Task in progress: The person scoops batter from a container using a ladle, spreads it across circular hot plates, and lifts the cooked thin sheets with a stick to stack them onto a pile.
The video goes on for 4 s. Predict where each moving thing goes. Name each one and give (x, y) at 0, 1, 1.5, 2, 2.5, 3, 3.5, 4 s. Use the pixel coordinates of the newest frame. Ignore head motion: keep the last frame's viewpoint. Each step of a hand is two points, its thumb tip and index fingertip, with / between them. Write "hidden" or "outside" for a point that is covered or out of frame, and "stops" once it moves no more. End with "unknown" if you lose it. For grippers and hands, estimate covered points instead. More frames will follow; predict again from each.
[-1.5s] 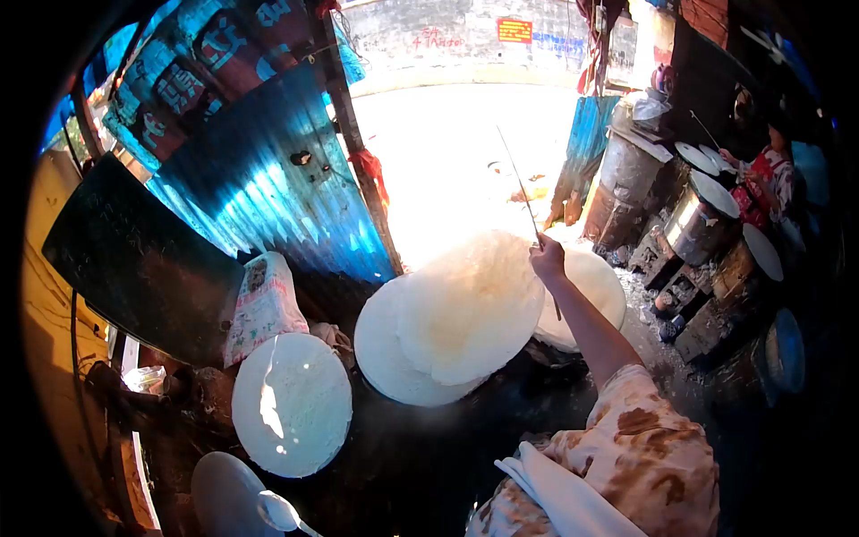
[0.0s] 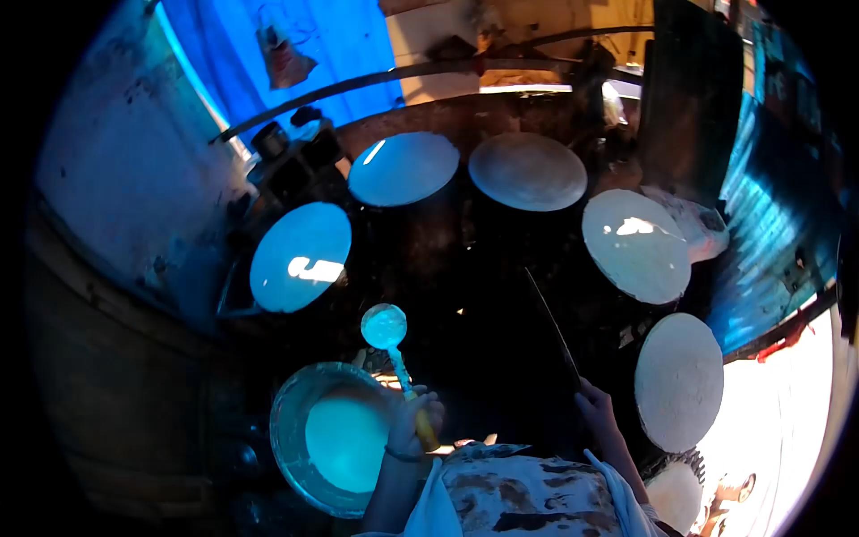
metal ladle with yellow handle: (397, 362) (294, 320) (390, 121) (394, 120) (398, 119) (359, 157) (320, 200) (394, 134)
long flat wooden stick: (558, 336) (350, 365) hidden hidden hidden hidden (342, 224) (398, 167)
dark oiling cloth pad: hidden (621, 143) (621, 143) (622, 146) (587, 170) (469, 136) (482, 205) (582, 214)
left hand: (421, 395)/(425, 388) (320, 343)/(334, 339) (418, 152)/(429, 148) (437, 130)/(444, 127) (420, 145)/(425, 141) (362, 193)/(365, 188) (327, 226)/(328, 221) (392, 156)/(397, 152)
right hand: (578, 394)/(575, 376) (501, 236)/(495, 233) (617, 129)/(633, 123) (615, 127)/(624, 120) (586, 139)/(596, 137) (469, 123)/(472, 118) (468, 199)/(460, 178) (582, 185)/(600, 182)

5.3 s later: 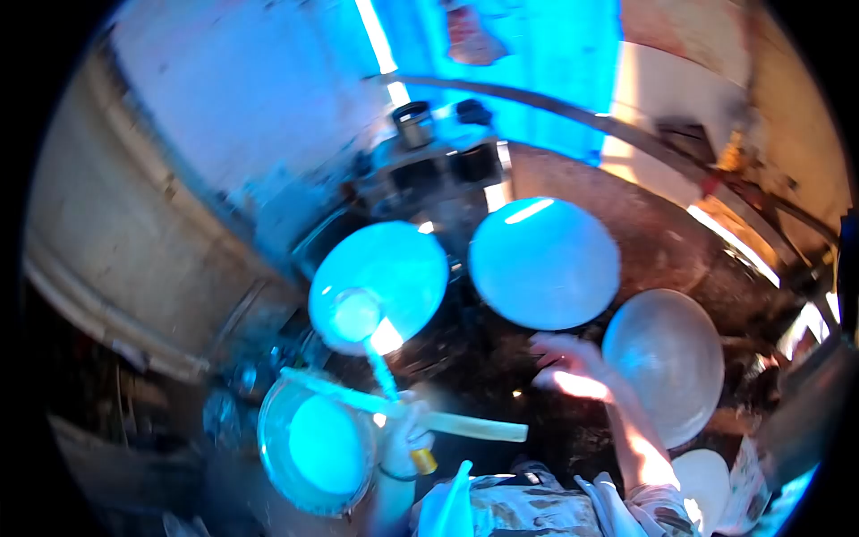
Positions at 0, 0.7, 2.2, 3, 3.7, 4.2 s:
metal ladle with yellow handle: (378, 365) (338, 432) (363, 475) (281, 465) (250, 469) (348, 405)
long flat wooden stick: (396, 409) (331, 422) (329, 424) (312, 460) (250, 422) (426, 439)
left hand: (410, 409)/(408, 397) (340, 453)/(342, 457) (385, 492)/(382, 498) (303, 494)/(298, 490) (262, 493)/(264, 487) (324, 440)/(332, 439)
right hand: (543, 379)/(541, 343) (358, 462)/(356, 445) (351, 452)/(356, 450) (345, 470)/(341, 468) (309, 455)/(291, 441) (436, 491)/(443, 479)

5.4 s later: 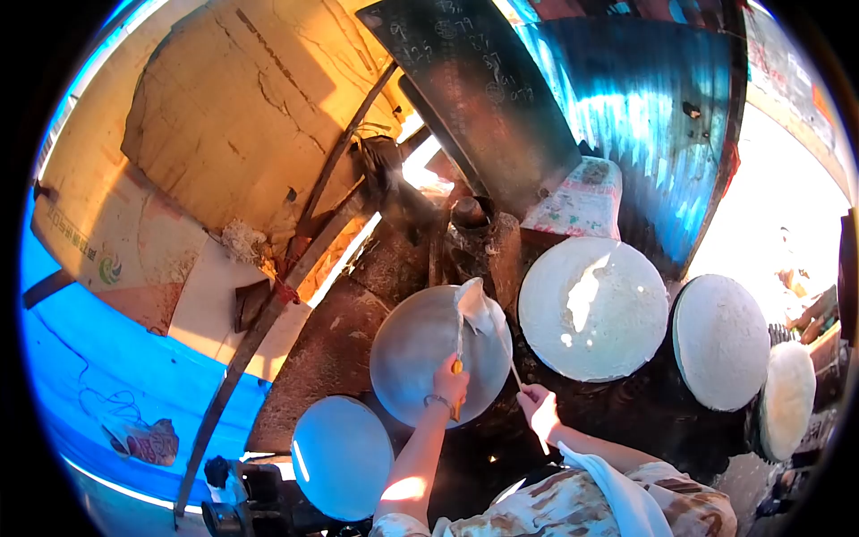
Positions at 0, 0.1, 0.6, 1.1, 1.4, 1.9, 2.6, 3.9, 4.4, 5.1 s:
metal ladle with yellow handle: (460, 336) (453, 332) (427, 327) (405, 325) (391, 338) (382, 395) (380, 422) (333, 481) (331, 475) (353, 479)
long flat wooden stick: (514, 372) (500, 374) (478, 373) (470, 369) (457, 362) (450, 348) (432, 343) (455, 363) (460, 334) (473, 375)
left hand: (465, 374)/(458, 353) (458, 373)/(451, 352) (427, 362)/(424, 341) (407, 370)/(402, 348) (399, 379)/(390, 362) (413, 432)/(397, 423) (416, 469)/(413, 452) (389, 515)/(387, 499) (389, 507)/(371, 488) (410, 509)/(386, 488)
right hand: (518, 394)/(518, 391) (501, 392)/(502, 389) (475, 396)/(480, 390) (470, 385)/(473, 379) (463, 380)/(465, 375) (461, 366)/(463, 361) (460, 354)/(459, 351) (501, 337)/(494, 339) (474, 321)/(469, 320) (522, 339)/(515, 343)

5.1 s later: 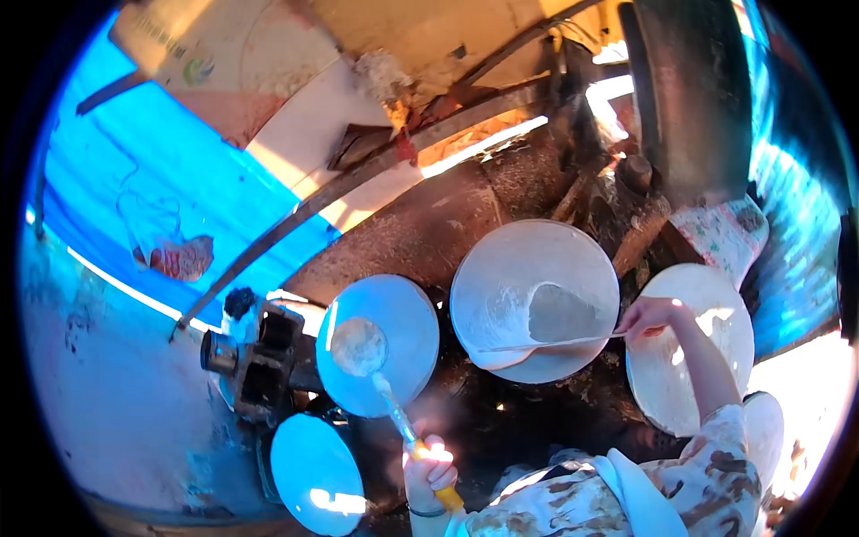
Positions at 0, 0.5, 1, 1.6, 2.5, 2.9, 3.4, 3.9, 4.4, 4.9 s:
metal ladle with yellow handle: (391, 400) (382, 452) (362, 491) (386, 472) (425, 445) (456, 447) (469, 411) (529, 375) (462, 366) (433, 452)
long flat wooden stick: (564, 344) (530, 373) (531, 412) (584, 394) (599, 339) (570, 356) (601, 347) (552, 367) (538, 303) (606, 310)
left hand: (434, 461)/(420, 425) (412, 504)/(408, 474) (383, 520)/(388, 512) (407, 515)/(412, 491) (434, 489)/(445, 467) (456, 503)/(469, 476) (460, 481)/(475, 449) (559, 402)/(546, 396) (475, 399)/(486, 397) (443, 484)/(443, 496)
right hand: (630, 340)/(620, 338) (552, 401)/(543, 387) (533, 450)/(530, 449) (578, 426)/(575, 417) (600, 379)/(600, 363) (569, 381)/(569, 368) (592, 366)/(590, 362) (556, 409)/(555, 402) (563, 382)/(564, 363) (608, 347)/(609, 339)

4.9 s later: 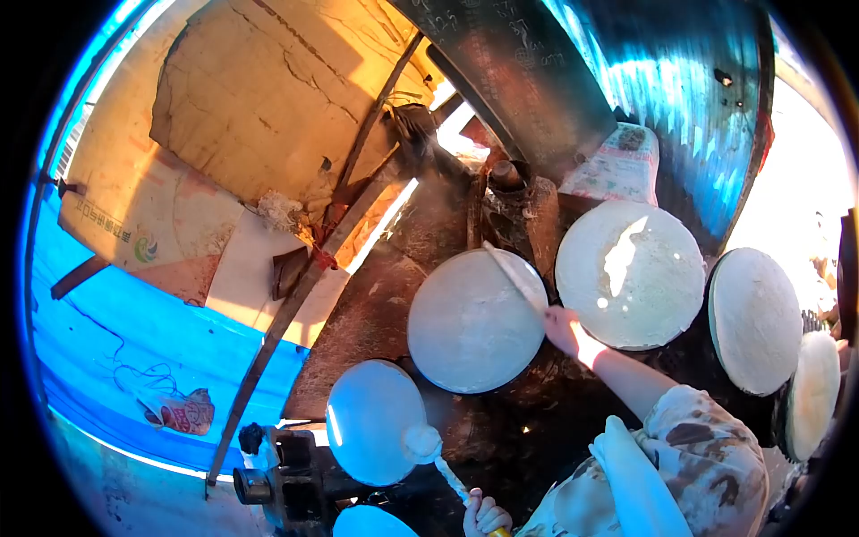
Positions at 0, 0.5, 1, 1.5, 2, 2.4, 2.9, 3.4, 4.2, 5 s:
metal ladle with yellow handle: (446, 473) (454, 472) (488, 444) (511, 420) (510, 426) (501, 433) (543, 386) (573, 349) (653, 363) (753, 311)
long flat wooden stick: (526, 293) (538, 389) (570, 333) (573, 222) (588, 197) (595, 274) (680, 272) (684, 278) (739, 347) (778, 321)
thin round cooked sheet: (629, 275) (629, 275) (629, 275) (634, 271) (637, 259) (639, 281) stops
left hand: (471, 497)/(474, 505) (476, 495)/(472, 513) (511, 470)/(509, 488) (536, 448)/(540, 438) (528, 454)/(533, 447) (524, 454)/(518, 475) (559, 420)/(555, 438) (572, 374)/(580, 368) (653, 406)/(662, 399) (752, 356)/(749, 345)
right hand: (545, 318)/(545, 313) (552, 409)/(552, 399) (602, 346)/(600, 339) (638, 256)/(641, 255) (646, 225)/(649, 223) (632, 326)/(636, 327) (694, 313)/(689, 290) (701, 321)/(694, 294) (742, 387)/(744, 371) (781, 349)/(779, 345)

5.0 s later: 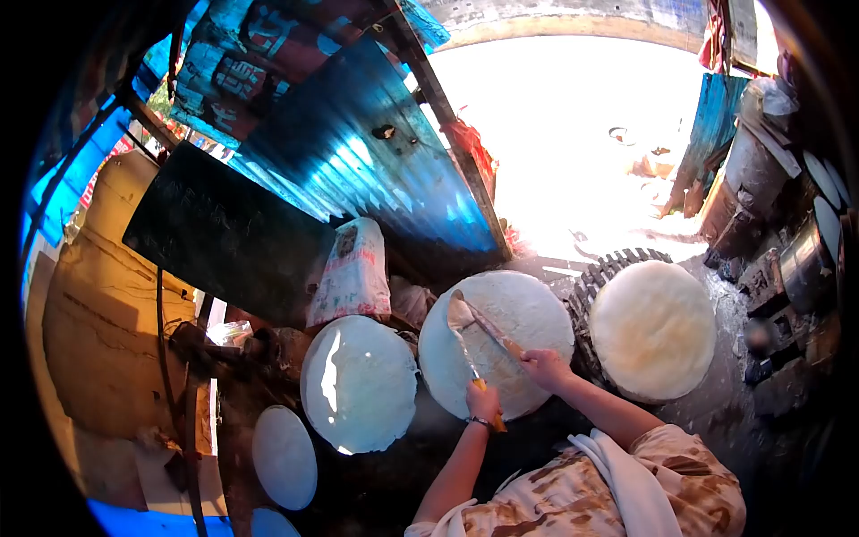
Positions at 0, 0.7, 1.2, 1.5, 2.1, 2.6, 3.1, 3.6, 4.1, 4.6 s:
metal ladle with yellow handle: (467, 352) (436, 362) (412, 448) outside outside outside outside outside outside (380, 512)
long flat wooden stick: (503, 341) (515, 337) (511, 358) (493, 450) (537, 447) (529, 451) (366, 491) (340, 463) (243, 353) (625, 150)
thin round cooked sheet: (358, 384) (358, 384) (358, 384) (358, 384) (358, 384) (358, 384) (358, 384) (348, 388) (355, 333) (584, 266)
left hand: (491, 388)/(483, 381) (456, 388)/(456, 378) (441, 476)/(438, 466) outside outside outside outside outside outside (399, 529)/outside
right hand: (525, 362)/(524, 357) (528, 353)/(528, 348) (534, 377)/(533, 369) (532, 463)/(524, 457) (542, 441)/(548, 446) (537, 453)/(540, 454) (393, 479)/(385, 471) (354, 444)/(354, 440) (303, 353)/(306, 351) (655, 230)/(660, 235)

